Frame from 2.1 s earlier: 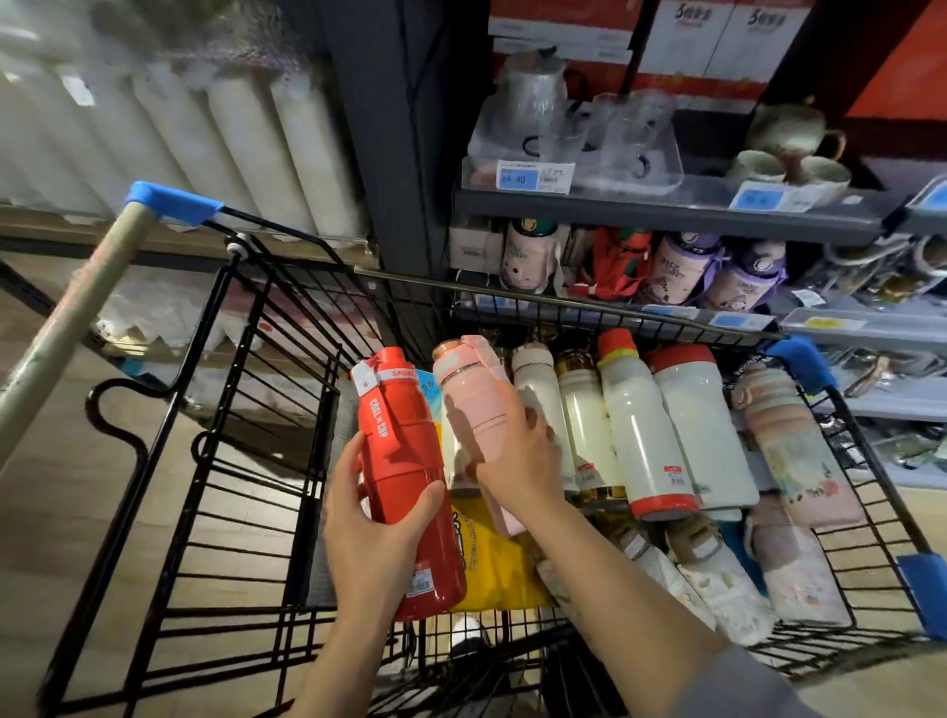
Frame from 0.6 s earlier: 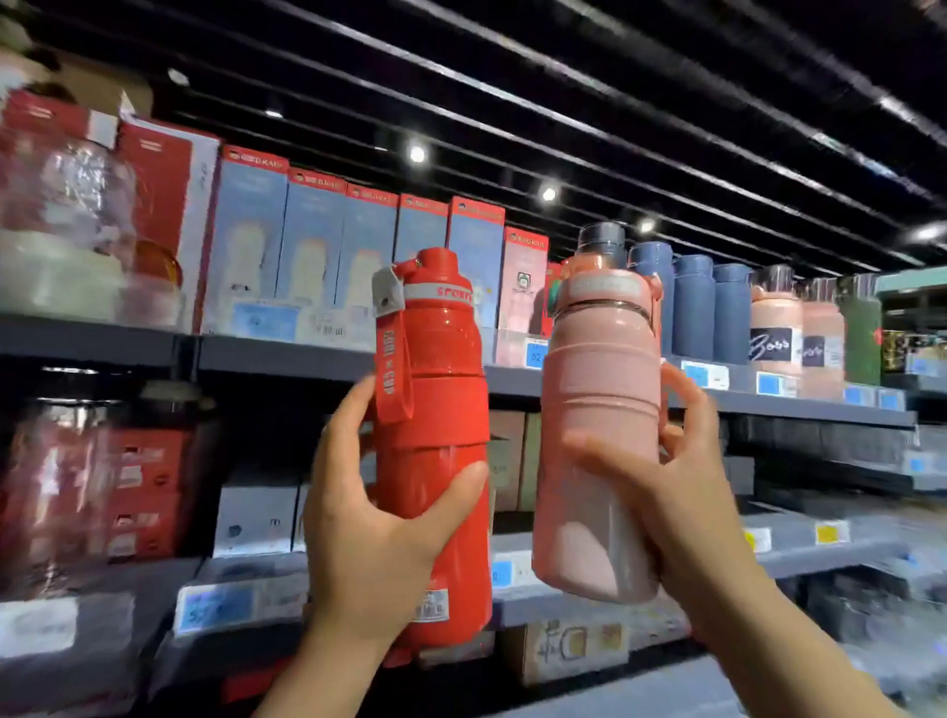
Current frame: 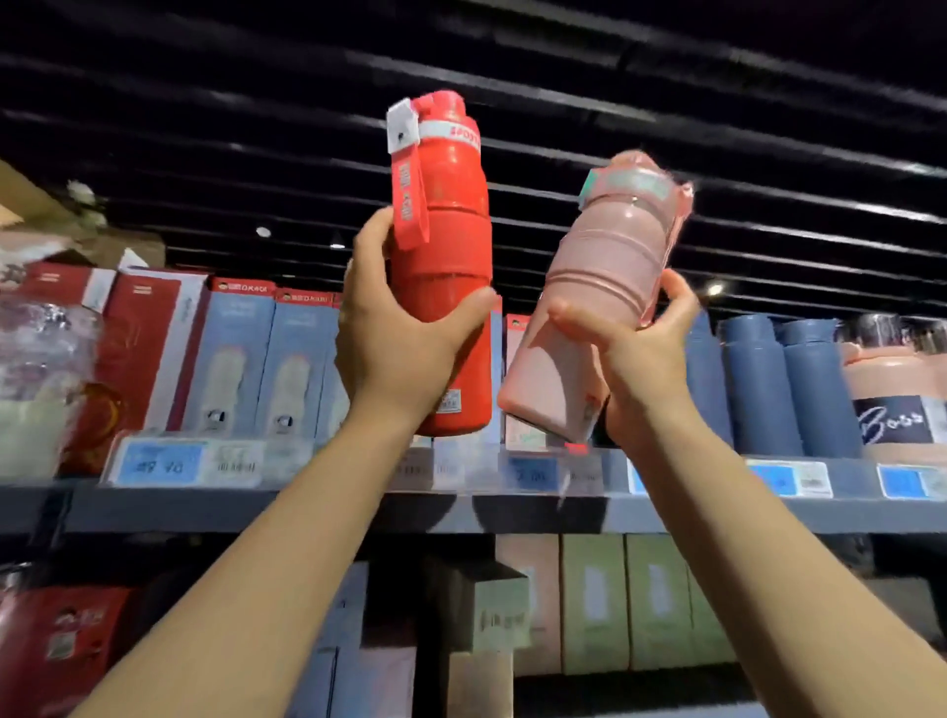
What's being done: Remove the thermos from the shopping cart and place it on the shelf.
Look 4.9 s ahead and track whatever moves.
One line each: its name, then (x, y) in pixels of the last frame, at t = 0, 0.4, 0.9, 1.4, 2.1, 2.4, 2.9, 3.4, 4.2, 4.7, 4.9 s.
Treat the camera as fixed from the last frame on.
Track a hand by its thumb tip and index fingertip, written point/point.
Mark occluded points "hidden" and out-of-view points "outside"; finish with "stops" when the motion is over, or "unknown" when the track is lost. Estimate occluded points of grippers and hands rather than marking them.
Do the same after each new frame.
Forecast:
red sports bottle with strap: (442, 266) (452, 351) (454, 381) (453, 381) (454, 383) (453, 373) stops
pink sports bottle with strap: (595, 299) (547, 348) (531, 375) (537, 380) (541, 385) (547, 374) stops
left hand: (491, 292)/(401, 212) (480, 365)/(424, 301) (491, 392)/(410, 302) (476, 422)/(412, 298) (482, 422)/(439, 316) (497, 407)/(459, 348) outside/(215, 655) unknown
right hand: (547, 305)/(647, 267) (498, 377)/(598, 294) (488, 407)/(565, 322) (513, 411)/(573, 326) (510, 420)/(568, 334) (520, 418)/(568, 346) (295, 705)/(320, 607) unknown

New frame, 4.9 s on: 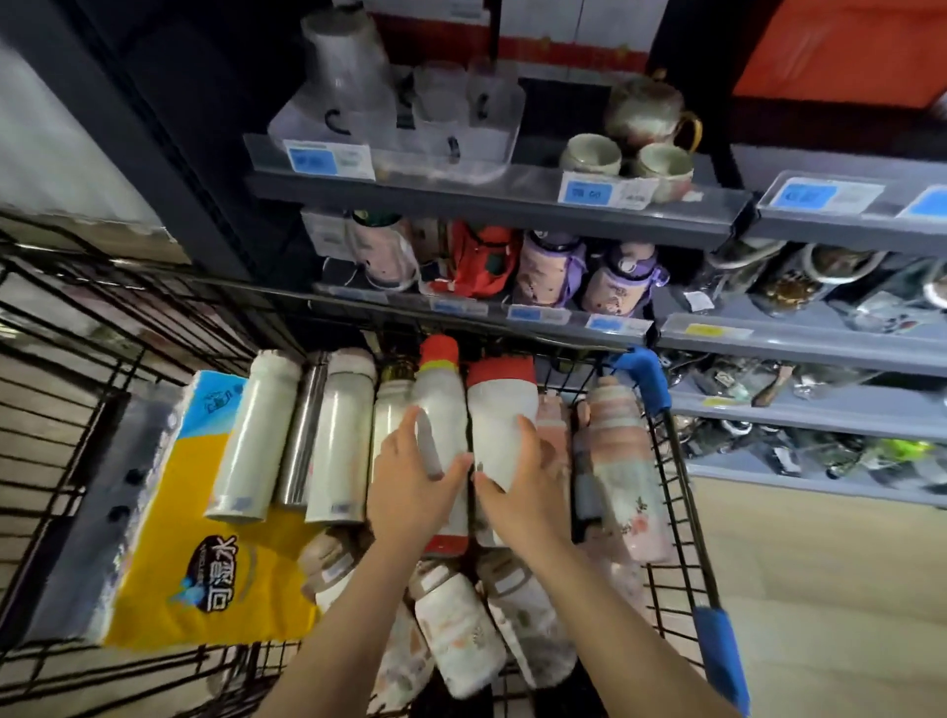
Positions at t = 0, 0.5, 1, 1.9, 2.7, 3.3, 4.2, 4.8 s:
white bottle with red cap and yellow ring: (441, 444) (436, 445) (389, 467) outside hidden hidden hidden hidden
white tumbler with red lid: (503, 441) (502, 443) (520, 452) outside hidden hidden hidden hidden
left hand: (469, 450)/(409, 403) (470, 459)/(416, 404) (427, 494)/(362, 426) outside unknown
right hand: (478, 466)/(521, 412) (472, 463)/(523, 407) (486, 480)/(550, 410) outside unknown

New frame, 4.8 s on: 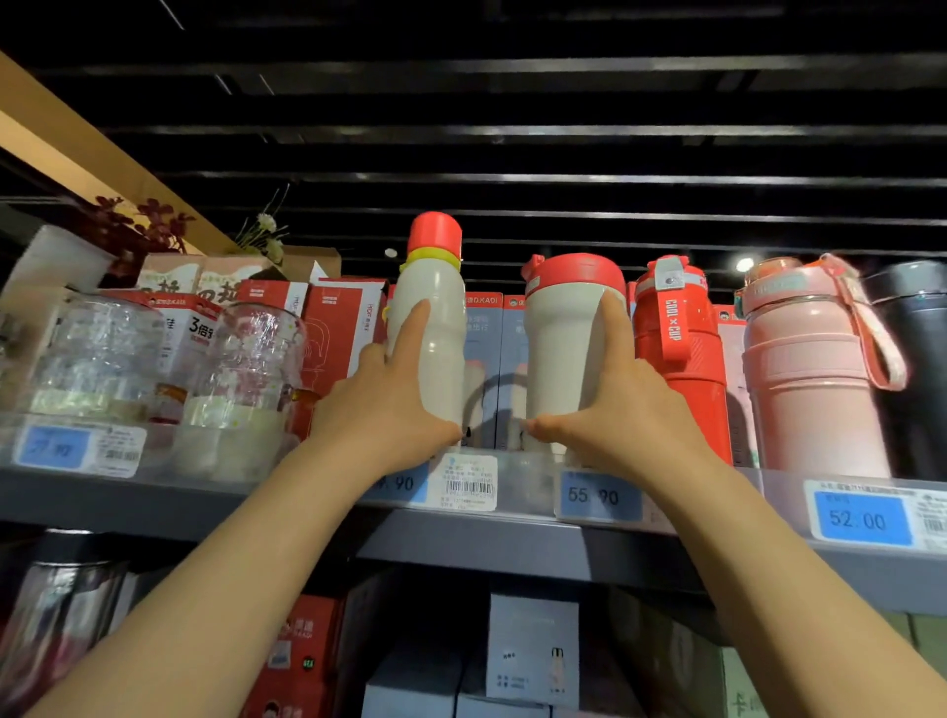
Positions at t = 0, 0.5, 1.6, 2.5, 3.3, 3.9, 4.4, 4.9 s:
white bottle with red cap and yellow ring: (428, 343) (448, 351) (436, 372) stops
left hand: (465, 407)/(420, 293) (473, 425)/(428, 300) outside unknown
right hand: (524, 419)/(613, 287) (510, 423)/(594, 304) outside unknown

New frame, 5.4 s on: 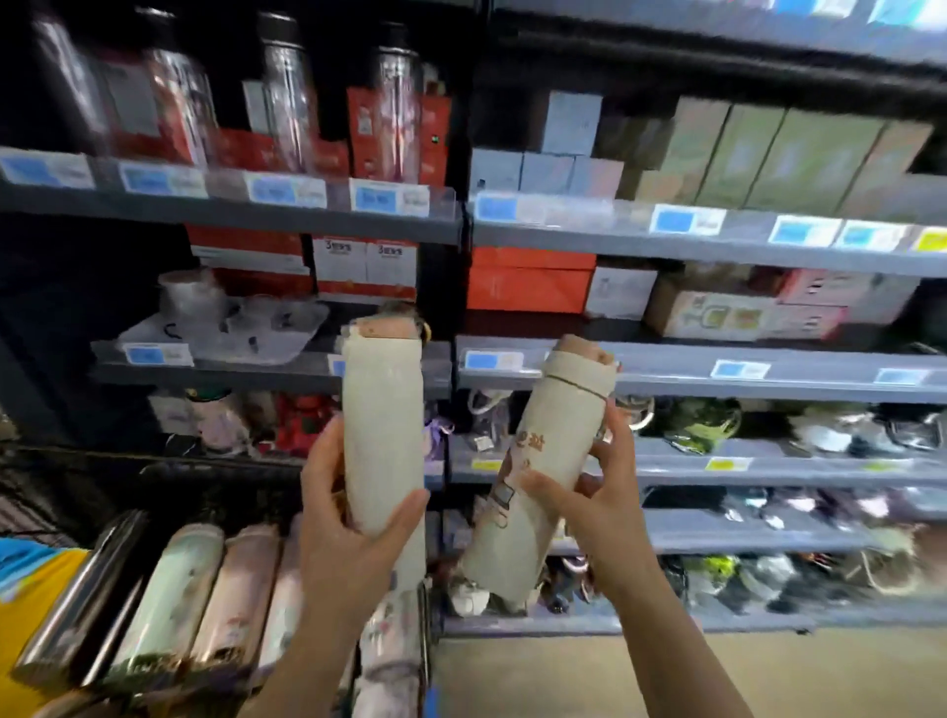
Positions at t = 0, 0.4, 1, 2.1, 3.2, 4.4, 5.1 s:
plain cream thermos with tan lid: (385, 452) (523, 247) (578, 120) (575, 121) (552, 128) (534, 132) (544, 132)
cream cartoon-print thermos with tan lid: (539, 471) (699, 280) (708, 151) (685, 133) (623, 134) (594, 136) (600, 138)
left hand: (438, 496)/(344, 422) (555, 320)/(496, 238) (548, 185)/(562, 108) (560, 167)/(562, 100) (566, 157)/(535, 97) (537, 159)/(515, 105) (514, 297)/(502, 273)
right hand: (521, 477)/(589, 395) (664, 294)/(784, 221) (679, 154)/(772, 138) (649, 145)/(737, 107) (590, 167)/(658, 98) (559, 175)/(617, 108) (551, 278)/(546, 257)

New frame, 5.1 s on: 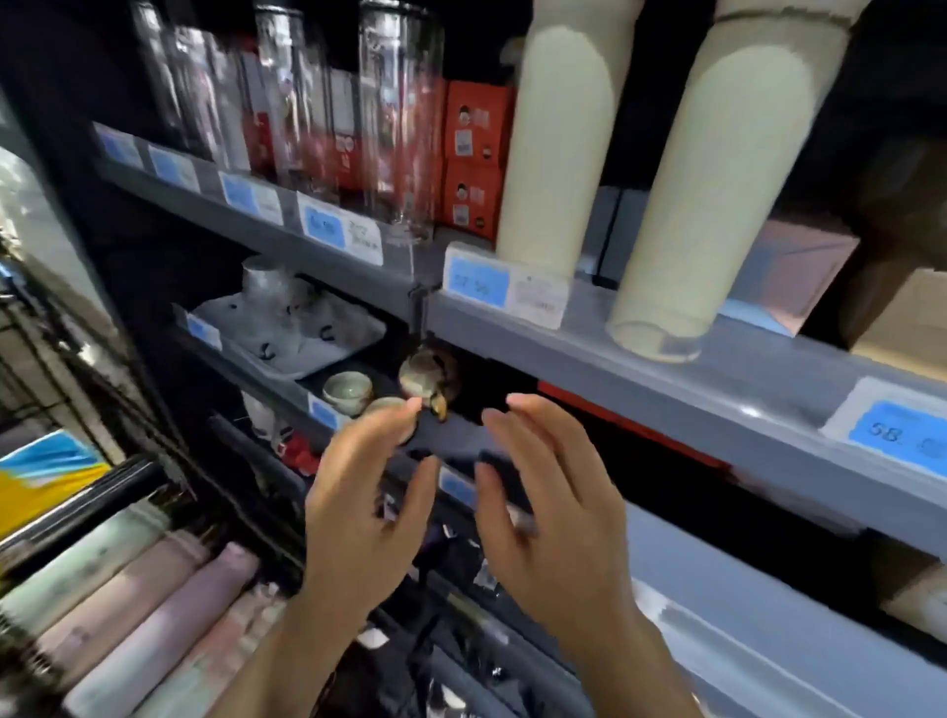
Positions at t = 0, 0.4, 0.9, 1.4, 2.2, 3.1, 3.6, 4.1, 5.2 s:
cream thermos with gold cap: (77, 574) (77, 574) (77, 574) (77, 574) (109, 551) outside outside outside outside
pink thermos with gold cap: (121, 610) (121, 610) (121, 610) (121, 610) (121, 610) (131, 596) (98, 560) (102, 555) (77, 538)
left hand: (430, 449)/(421, 397) (122, 687)/(135, 660) (55, 679)/(64, 651) (43, 603)/(37, 592) (113, 564)/(99, 513) outside outside outside outside
right hand: (492, 449)/(496, 405) (215, 642)/(221, 597) (145, 661)/(160, 633) (194, 549)/(179, 496) (188, 538)/(179, 494) (118, 631)/(68, 601) (119, 575)/(39, 600) (115, 564)/(41, 599) (70, 615)/(44, 527)

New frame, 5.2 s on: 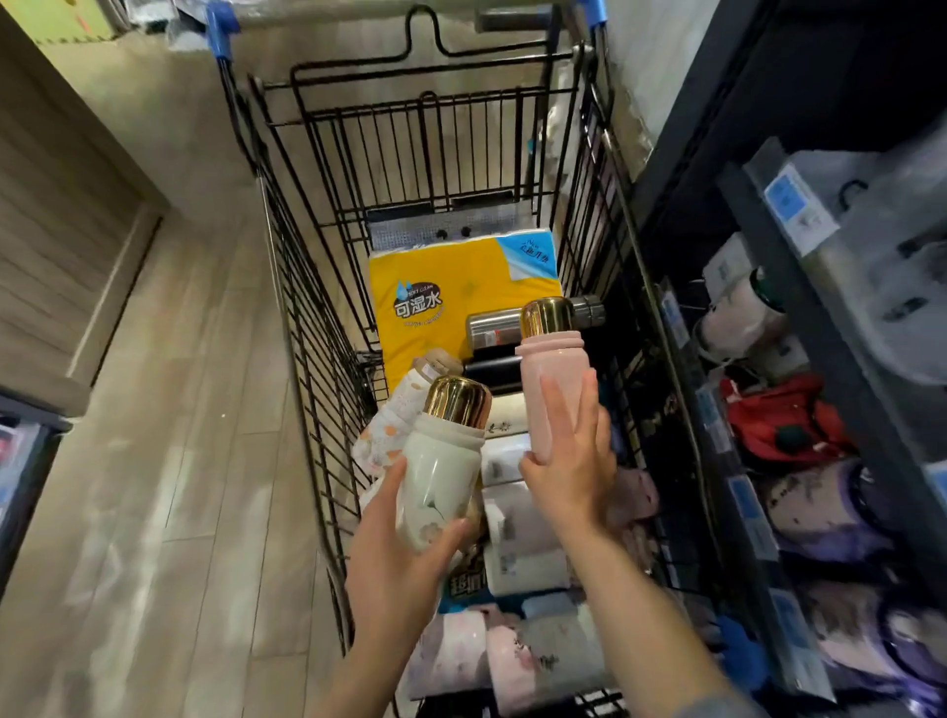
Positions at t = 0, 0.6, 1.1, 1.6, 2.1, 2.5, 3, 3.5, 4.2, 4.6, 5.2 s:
cream thermos with gold cap: (442, 466) (758, 574) hidden hidden hidden hidden hidden hidden hidden hidden hidden
pink thermos with gold cap: (559, 397) outside hidden hidden hidden hidden hidden hidden hidden hidden hidden
left hand: (473, 521)/(398, 451) (743, 670)/(685, 528) unknown
right hand: (525, 461)/(550, 377) outside unknown

